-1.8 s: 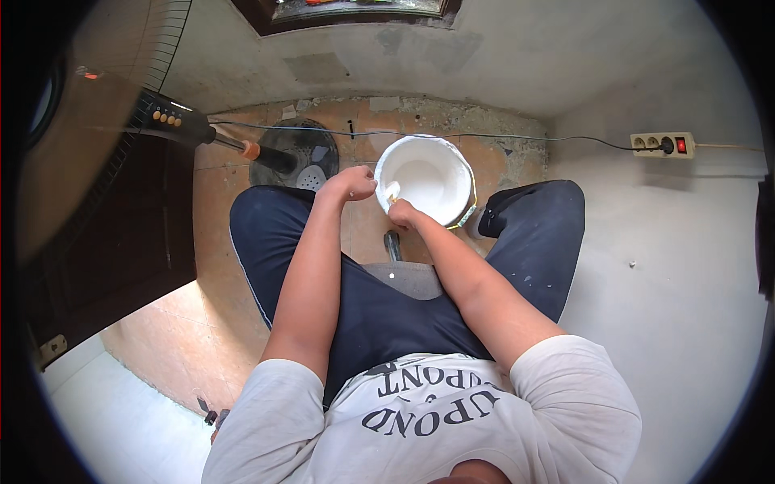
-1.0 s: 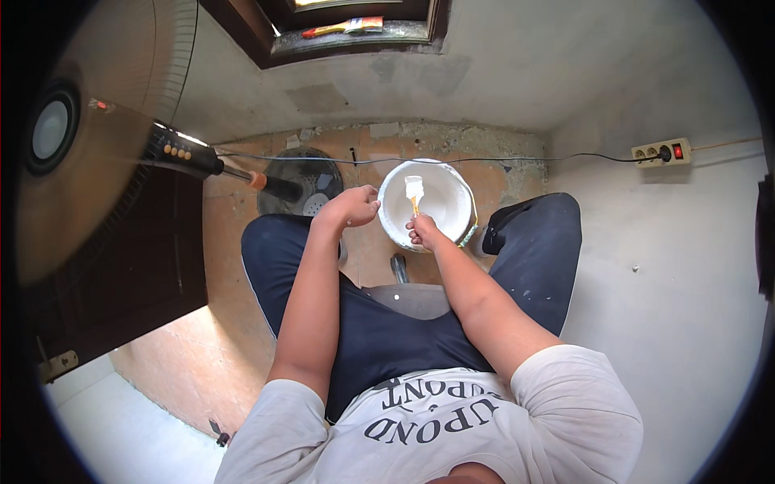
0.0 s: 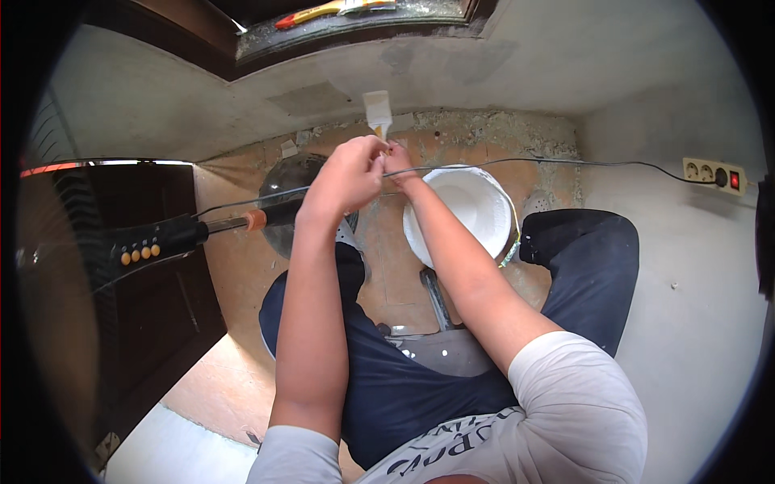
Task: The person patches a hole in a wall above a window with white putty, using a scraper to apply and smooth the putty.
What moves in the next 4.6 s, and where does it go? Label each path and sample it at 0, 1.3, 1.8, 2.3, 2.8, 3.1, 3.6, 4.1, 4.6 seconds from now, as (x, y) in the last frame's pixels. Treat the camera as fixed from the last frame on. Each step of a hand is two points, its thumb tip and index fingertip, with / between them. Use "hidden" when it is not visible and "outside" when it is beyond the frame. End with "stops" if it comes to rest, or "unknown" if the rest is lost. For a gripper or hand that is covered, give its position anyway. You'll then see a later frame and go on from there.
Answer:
paintbrush with white-coated bristles: (380, 123) (348, 114) (357, 120) (348, 103) (350, 116) (353, 112) (340, 90) (365, 129) (371, 99)
right hand: (375, 148)/(373, 144) (349, 123)/(344, 136) (356, 124)/(355, 131) (350, 111)/(346, 123) (348, 122)/(348, 130) (352, 120)/(349, 134) (339, 104)/(336, 111) (364, 135)/(361, 146) (371, 109)/(365, 118)

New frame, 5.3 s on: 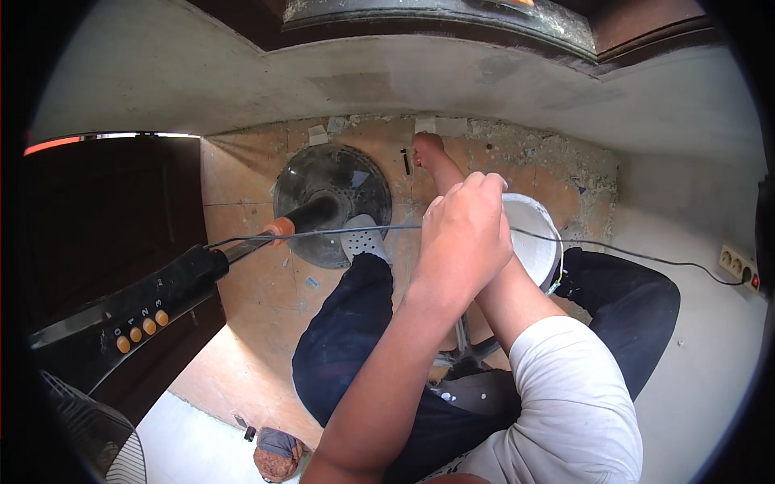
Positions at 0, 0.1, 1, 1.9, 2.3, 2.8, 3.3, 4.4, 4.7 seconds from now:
paintbrush with white-coated bristles: (425, 129) (426, 119) (401, 129) (409, 107) (406, 116) (397, 94) (403, 121) (420, 126) (437, 118)
right hand: (417, 128)/(415, 139) (421, 119)/(417, 132) (401, 134)/(395, 149) (409, 111)/(405, 126) (406, 116)/(398, 139) (399, 106)/(391, 125) (402, 125)/(397, 143) (419, 126)/(413, 143) (435, 124)/(429, 138)

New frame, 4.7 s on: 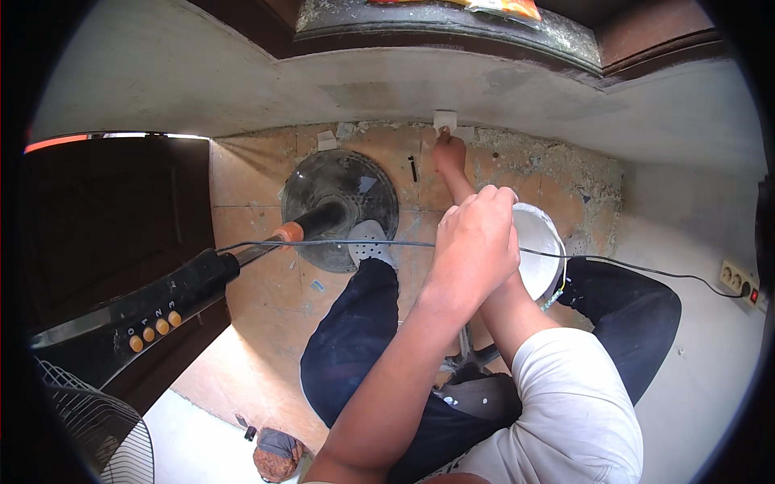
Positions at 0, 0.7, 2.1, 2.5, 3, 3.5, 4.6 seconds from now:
paintbrush with white-coated bristles: (444, 126) (441, 132) (410, 133) (411, 112) (419, 101) (419, 134) (415, 131)
right hand: (443, 132)/(437, 146) (440, 135)/(433, 149) (406, 134)/(403, 149) (412, 112)/(399, 132) (417, 114)/(408, 126) (417, 138)/(412, 153) (415, 134)/(411, 147)

